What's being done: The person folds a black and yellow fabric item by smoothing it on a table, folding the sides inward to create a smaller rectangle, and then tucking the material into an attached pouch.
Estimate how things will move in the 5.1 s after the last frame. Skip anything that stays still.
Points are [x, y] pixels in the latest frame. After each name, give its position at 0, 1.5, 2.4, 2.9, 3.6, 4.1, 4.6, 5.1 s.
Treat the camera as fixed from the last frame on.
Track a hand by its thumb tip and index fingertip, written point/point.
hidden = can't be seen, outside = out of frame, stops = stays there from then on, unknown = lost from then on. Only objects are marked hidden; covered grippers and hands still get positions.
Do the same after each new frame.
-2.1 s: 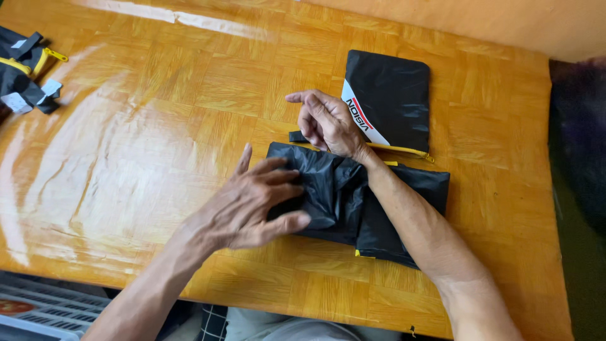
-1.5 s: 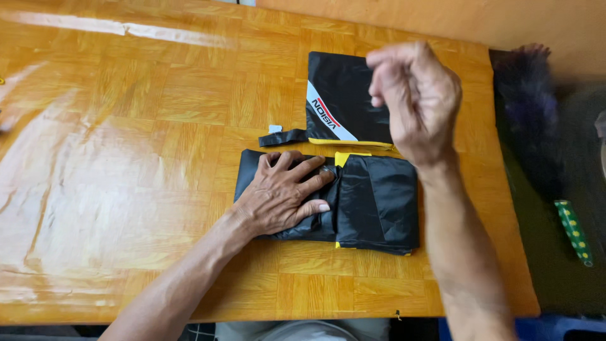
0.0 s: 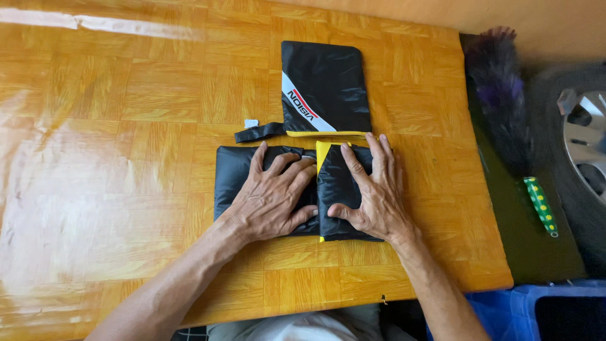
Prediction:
folded black and yellow fabric: [314, 192] [316, 192] [314, 189] [310, 184] [299, 182] [263, 188] [269, 191] [317, 188]
left hand: [319, 211]/[317, 168] [321, 212]/[324, 165] [319, 211]/[319, 162] [300, 200]/[313, 160] [292, 195]/[276, 173] [258, 172]/[211, 145] [270, 172]/[230, 137] [301, 222]/[288, 149]
right hand: [323, 212]/[342, 145] [383, 146]/[381, 150] [453, 221]/[394, 188] [313, 216]/[329, 208] [282, 205]/[305, 239] [301, 229]/[280, 175] [298, 231]/[266, 188] [329, 206]/[344, 158]

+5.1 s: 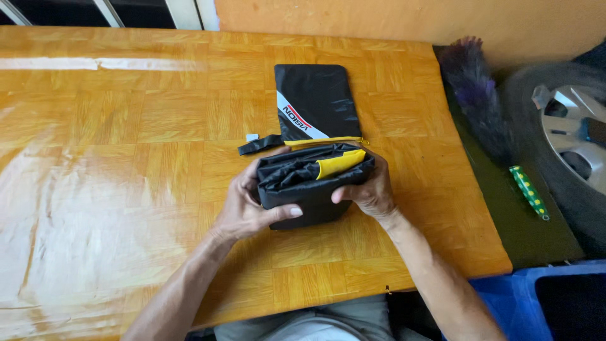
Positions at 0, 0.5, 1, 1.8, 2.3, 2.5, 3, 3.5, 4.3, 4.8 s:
folded black and yellow fabric: [312, 185] [325, 190] [311, 200] [333, 174] [309, 174] [309, 183] [277, 150] [288, 173] [293, 197] [300, 202]
left hand: [301, 215]/[284, 152] [314, 213]/[302, 181] [309, 223]/[303, 182] [290, 207]/[287, 200] [298, 198]/[287, 178] [309, 201]/[295, 184] [285, 183]/[271, 176] [287, 186]/[243, 149] [281, 162]/[273, 156] [291, 158]/[283, 129]
right hand: [325, 200]/[334, 157] [343, 204]/[364, 154] [288, 264]/[314, 186] [232, 169]/[260, 172] [358, 131]/[343, 130] [361, 122]/[345, 145] [254, 249]/[292, 167] [314, 170]/[315, 148] [318, 137]/[317, 150] [308, 136]/[317, 151]

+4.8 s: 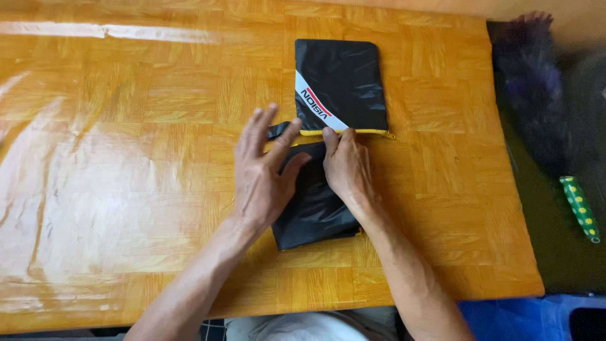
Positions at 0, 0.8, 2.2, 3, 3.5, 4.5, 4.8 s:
folded black and yellow fabric: [312, 197] [319, 192] [341, 181] [362, 172] [359, 169] [366, 145] [360, 151]
black VISION pouch with yellow zipper: [340, 87] [340, 87] [327, 83] [318, 84] [332, 82] [327, 45] [311, 47]
left hand: [305, 153]/[298, 120] [349, 248]/[327, 151] [317, 133]/[321, 122] [313, 126]/[316, 121] [331, 132]/[331, 127] [345, 90]/[342, 85] [341, 82]/[343, 80]
right hand: [327, 126]/[336, 142] [341, 134]/[339, 150] [357, 151]/[372, 137] [380, 143]/[390, 131] [371, 140]/[386, 119] [360, 112]/[379, 75] [351, 110]/[358, 89]

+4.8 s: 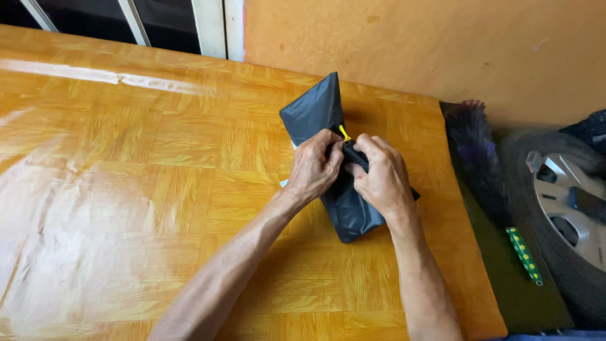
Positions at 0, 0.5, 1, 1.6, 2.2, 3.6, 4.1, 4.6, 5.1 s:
folded black and yellow fabric: [354, 201] [341, 198] [340, 156] [329, 160] [326, 166] [323, 183] [318, 186] stops
black VISION pouch with yellow zipper: [314, 114] [307, 110] [357, 78] [343, 79] [345, 90] [339, 120] [332, 128] [336, 133] [331, 138]
left hand: [341, 143]/[342, 142] [345, 154]/[343, 156] [348, 140]/[311, 94] [325, 141]/[295, 103] [323, 143]/[300, 130] [331, 178]/[325, 124] [318, 179]/[314, 146] [331, 173]/[325, 125] [319, 172]/[317, 143]
right hand: [347, 166]/[354, 150] [345, 159]/[360, 144] [368, 131]/[390, 129] [350, 145]/[371, 139] [351, 146]/[370, 151] [336, 171]/[350, 149] [331, 179]/[341, 161] [333, 162]/[350, 148] [329, 168]/[341, 159]

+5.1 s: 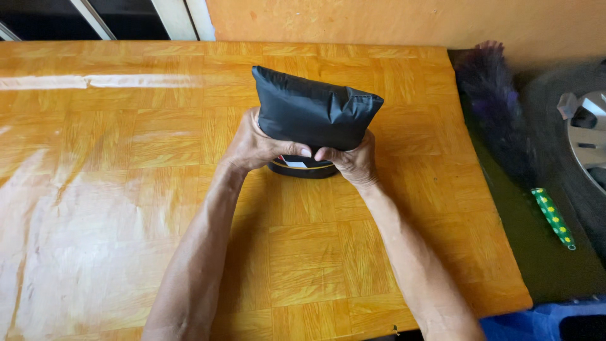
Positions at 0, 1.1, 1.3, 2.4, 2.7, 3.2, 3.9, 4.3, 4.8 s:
black VISION pouch with yellow zipper: [312, 116] [315, 117] [313, 122] [308, 131] [307, 137] [304, 138] [305, 130] stops
left hand: [303, 156]/[297, 124] [304, 150]/[294, 116] [302, 154]/[294, 124] [313, 158]/[300, 107] [307, 158]/[294, 122] [305, 150]/[291, 121] [304, 132]/[297, 110] [282, 116]/[284, 100] [298, 124]/[250, 73]
right hand: [315, 149]/[328, 137] [318, 143]/[328, 126] [320, 145]/[329, 131] [312, 148]/[327, 106] [310, 149]/[327, 117] [304, 146]/[338, 107] [310, 139]/[315, 102] [312, 134]/[319, 107] [322, 142]/[353, 102]

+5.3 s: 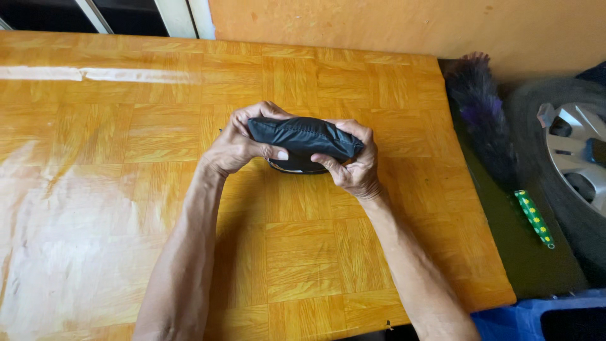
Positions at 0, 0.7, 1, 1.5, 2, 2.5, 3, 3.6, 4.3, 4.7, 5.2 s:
folded black and yellow fabric: [298, 172] [308, 172] [313, 170] [305, 168] [297, 163] [300, 168] hidden hidden hidden hidden hidden
black VISION pouch with yellow zipper: [305, 140] [310, 126] [312, 126] [305, 121] [301, 121] [299, 126] [301, 127] [317, 146] [328, 171] [329, 166] [340, 198]
left hand: [293, 160]/[288, 127] [297, 121]/[273, 110] [297, 181]/[282, 147] [278, 166]/[274, 151] [286, 173]/[270, 150] [270, 159]/[264, 160] [265, 162]/[260, 163] [264, 178]/[264, 177] [307, 166]/[296, 164] [317, 166]/[292, 153] [329, 193]/[319, 160]
right hand: [310, 155]/[339, 125] [328, 126]/[338, 123] [325, 186]/[346, 149] [322, 170]/[334, 157] [319, 173]/[320, 153] [320, 160]/[324, 166] [330, 163]/[332, 164] [325, 156]/[348, 153] [310, 151]/[301, 131] [332, 127]/[348, 123] [350, 120]/[354, 148]

